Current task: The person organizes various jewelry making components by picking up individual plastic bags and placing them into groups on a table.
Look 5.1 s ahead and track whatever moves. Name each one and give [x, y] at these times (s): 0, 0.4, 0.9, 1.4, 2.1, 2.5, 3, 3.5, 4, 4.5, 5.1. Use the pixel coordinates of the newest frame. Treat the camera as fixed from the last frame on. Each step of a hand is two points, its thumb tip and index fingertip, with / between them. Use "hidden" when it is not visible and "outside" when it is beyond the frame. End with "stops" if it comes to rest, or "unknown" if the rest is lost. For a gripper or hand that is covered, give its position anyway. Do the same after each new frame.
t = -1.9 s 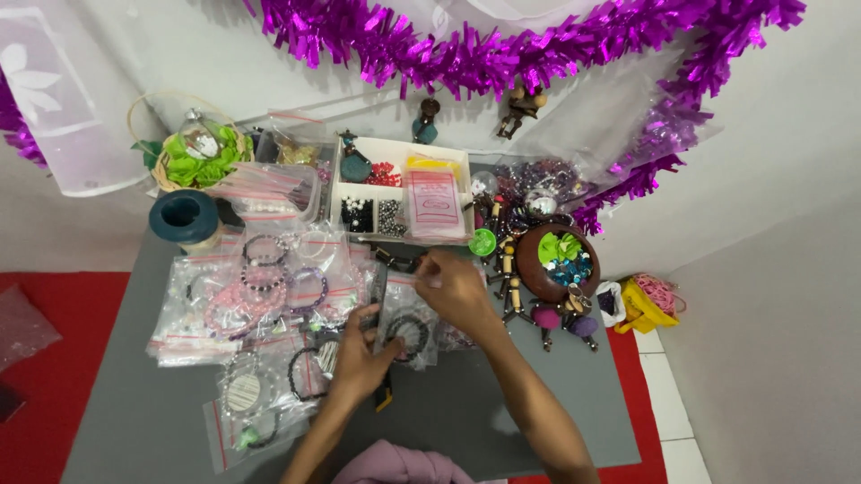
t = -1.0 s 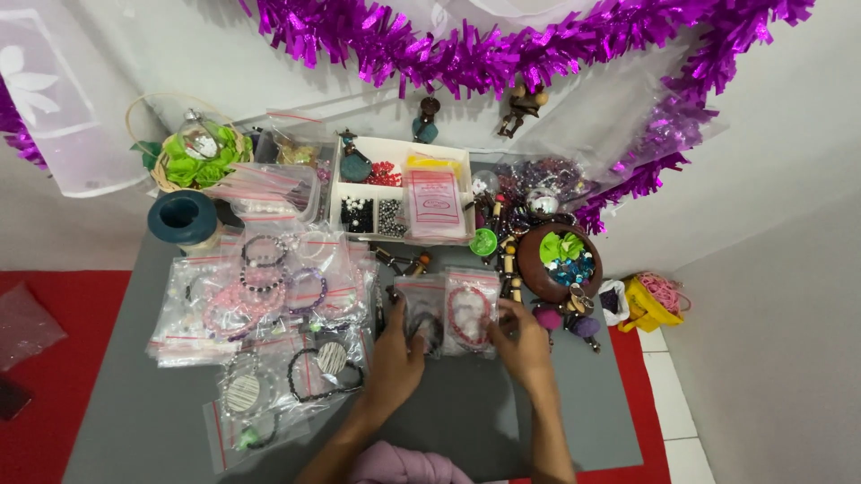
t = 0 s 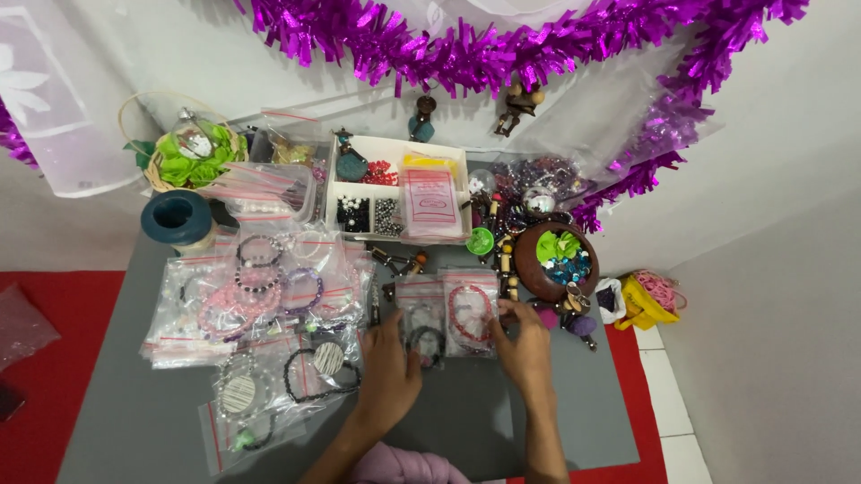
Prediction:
bag with black necklace and striped pendant: [320, 368] [320, 368] [320, 368] [310, 369] [250, 386] stops
bunch of bags with black and pale bead bracelets: [258, 259] [258, 259] [258, 259] [258, 259] [258, 259] [258, 259] [270, 249] [400, 277] [413, 311] stops
left hand: [413, 349]/[401, 311] [417, 349]/[406, 307] [397, 386]/[386, 338] [326, 374]/[345, 355] [284, 404]/[267, 375] [256, 263]/[212, 242] [264, 264]/[246, 246] [388, 307]/[349, 267] [410, 305]/[412, 293] [402, 308]/[410, 298] [404, 309]/[407, 291]
right hand: [493, 320]/[497, 304] [495, 321]/[497, 305] [498, 314]/[500, 301] [500, 313]/[497, 306] [498, 312]/[494, 306] [495, 319]/[493, 314] [490, 317]/[485, 312] [406, 312]/[408, 279] [422, 330]/[466, 270] [447, 311]/[449, 277] [447, 292]/[443, 287]

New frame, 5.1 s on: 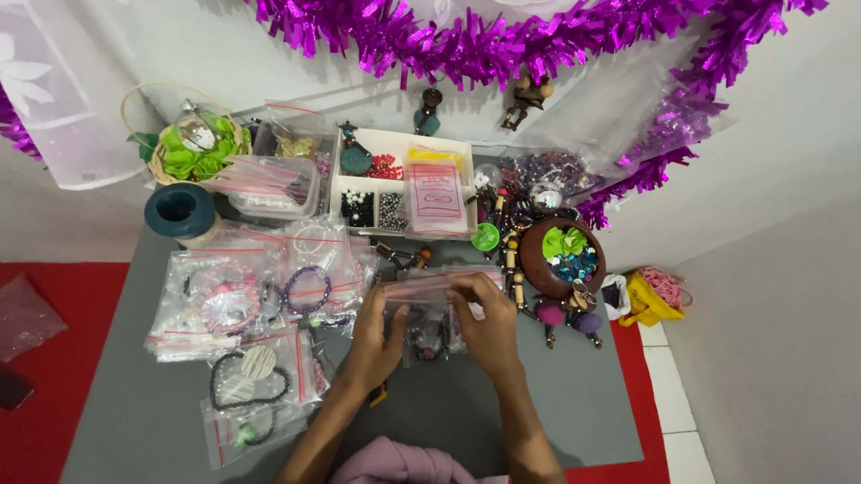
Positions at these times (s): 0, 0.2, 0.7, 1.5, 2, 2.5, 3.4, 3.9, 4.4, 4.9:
bunch of bags with black and pale bead bracelets: [421, 311] [421, 310] [422, 311] [422, 312] [435, 316] [417, 317] [441, 311] stops
left hand: [407, 305]/[410, 287] [405, 303]/[407, 285] [404, 299]/[408, 283] [399, 303]/[401, 276] [432, 329]/[427, 317] [414, 325]/[384, 295] [434, 324]/[411, 281] [444, 332]/[425, 286] [418, 372]/[409, 291] [436, 351]/[411, 295]
right hand: [451, 288]/[447, 283] [449, 287]/[445, 282] [445, 289]/[431, 282] [439, 291]/[416, 280] [463, 268]/[445, 251] [455, 301]/[454, 275] [432, 377]/[439, 303] [436, 351]/[429, 307] [436, 373]/[452, 292] [497, 329]/[501, 297]

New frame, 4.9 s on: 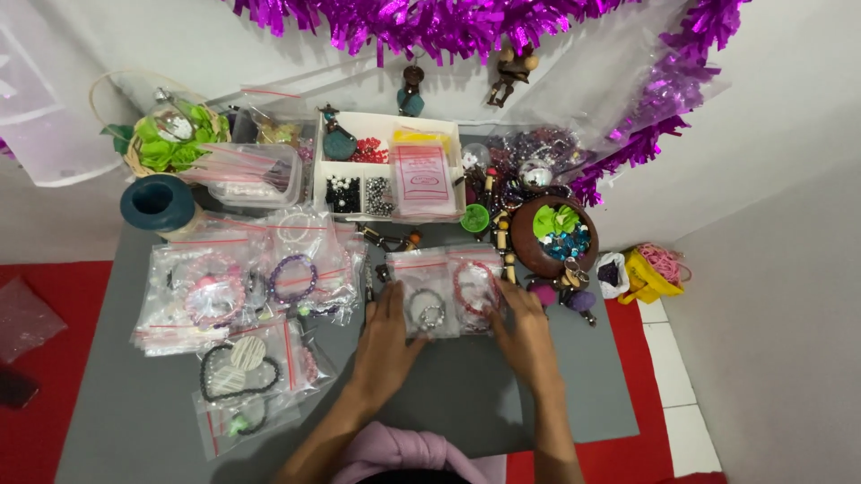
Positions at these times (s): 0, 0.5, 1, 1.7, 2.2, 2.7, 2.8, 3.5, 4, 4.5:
bag with purple bead bracelet: [292, 277] [292, 277] [289, 279] [358, 293] [477, 294] [475, 297] [475, 297] [475, 297] [475, 297] hidden
bag with red and pink bead bracelet: hidden hidden hidden hidden hidden hidden [304, 293] [352, 334] [366, 356] [325, 340]
left hand: [427, 336]/[401, 280] [431, 346]/[393, 283] [316, 299]/[312, 265] [330, 303]/[331, 294] [357, 311]/[355, 288] [326, 300]/[316, 280] [324, 298]/[323, 284] [337, 304]/[351, 310] [363, 321]/[380, 323] [318, 310]/[344, 297]
right hand: [489, 311]/[492, 279] [498, 303]/[503, 279] [496, 301]/[494, 285] [398, 320]/[391, 304] [509, 299]/[505, 290] [504, 296]/[514, 278] [509, 288]/[517, 274] [398, 304]/[396, 260] [411, 329]/[398, 299] [450, 286]/[451, 283]

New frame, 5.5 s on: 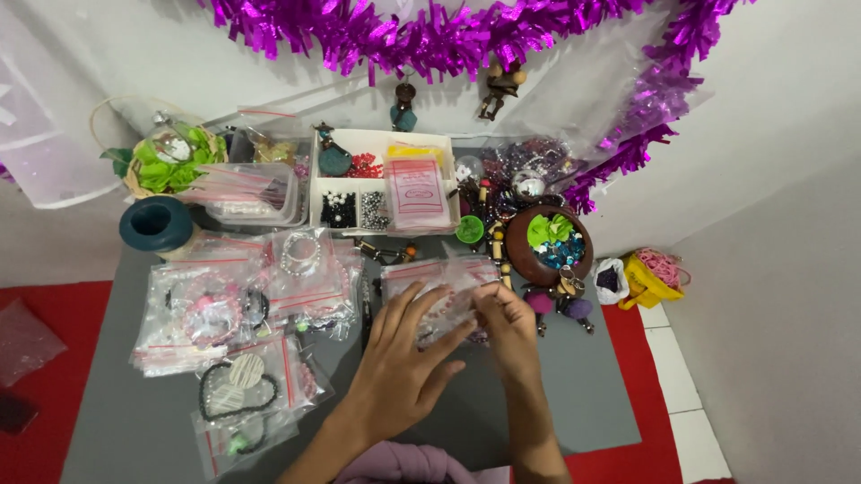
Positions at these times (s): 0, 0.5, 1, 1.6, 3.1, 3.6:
small clear bag with dark bracelet: hidden [325, 311] [311, 305] [374, 327] [475, 298] [475, 298]
bag with white pearl bracelet: [300, 251] [300, 251] [300, 251] [300, 251] [399, 347] [400, 348]
left hand: [460, 361]/[475, 321] [345, 324]/[327, 280] [319, 322]/[319, 296] [346, 318]/[359, 324] [384, 325]/[382, 314] [379, 299]/[383, 290]
right hand: [479, 294]/[472, 307] [508, 288]/[511, 289] [482, 312]/[478, 303] [418, 334]/[420, 288] [407, 339]/[399, 315] [412, 330]/[409, 309]

